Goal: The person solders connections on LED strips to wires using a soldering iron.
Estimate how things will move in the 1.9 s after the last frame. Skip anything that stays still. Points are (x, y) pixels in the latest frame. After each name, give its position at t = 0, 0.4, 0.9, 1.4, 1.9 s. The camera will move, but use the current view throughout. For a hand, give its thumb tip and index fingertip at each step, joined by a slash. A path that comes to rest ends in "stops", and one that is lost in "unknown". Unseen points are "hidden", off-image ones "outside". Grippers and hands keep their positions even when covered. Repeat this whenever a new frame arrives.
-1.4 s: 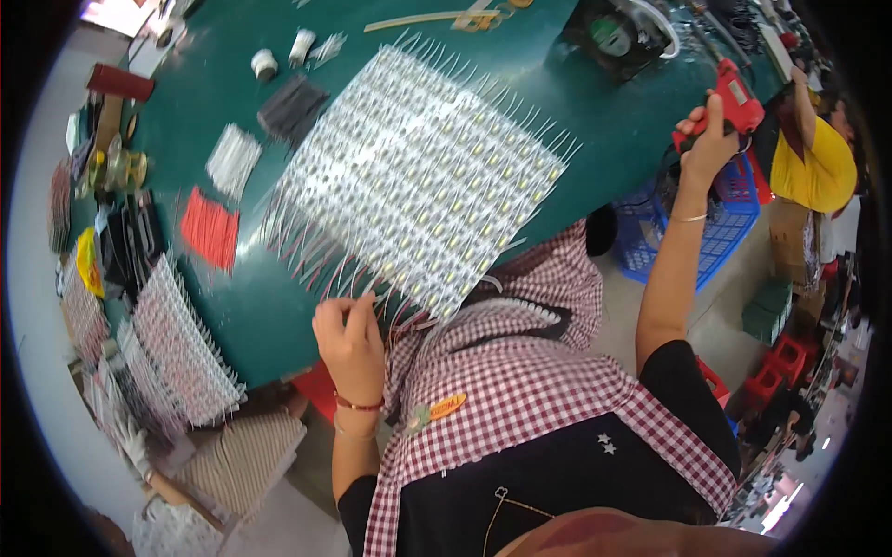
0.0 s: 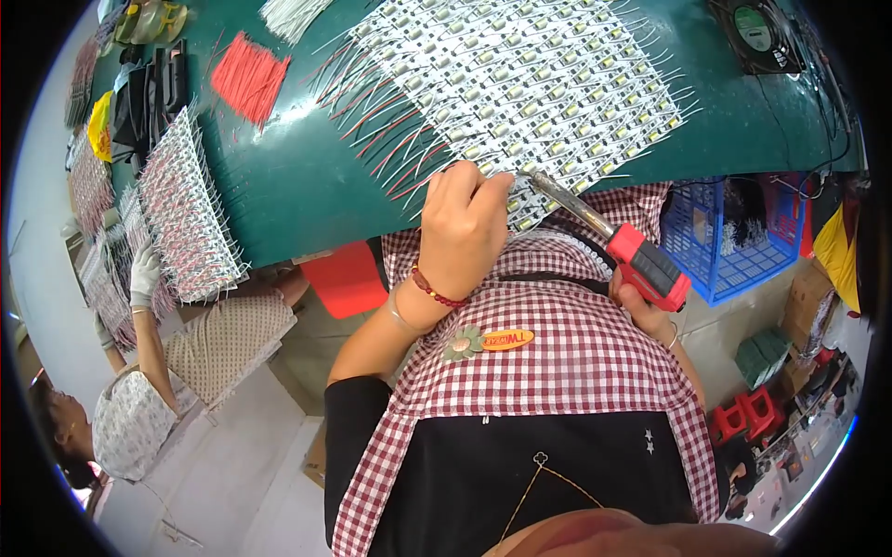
left hand: (500, 186)/(507, 178) (500, 186)/(508, 180) (498, 185)/(504, 180) (495, 190)/(504, 181) (482, 198)/(490, 191)

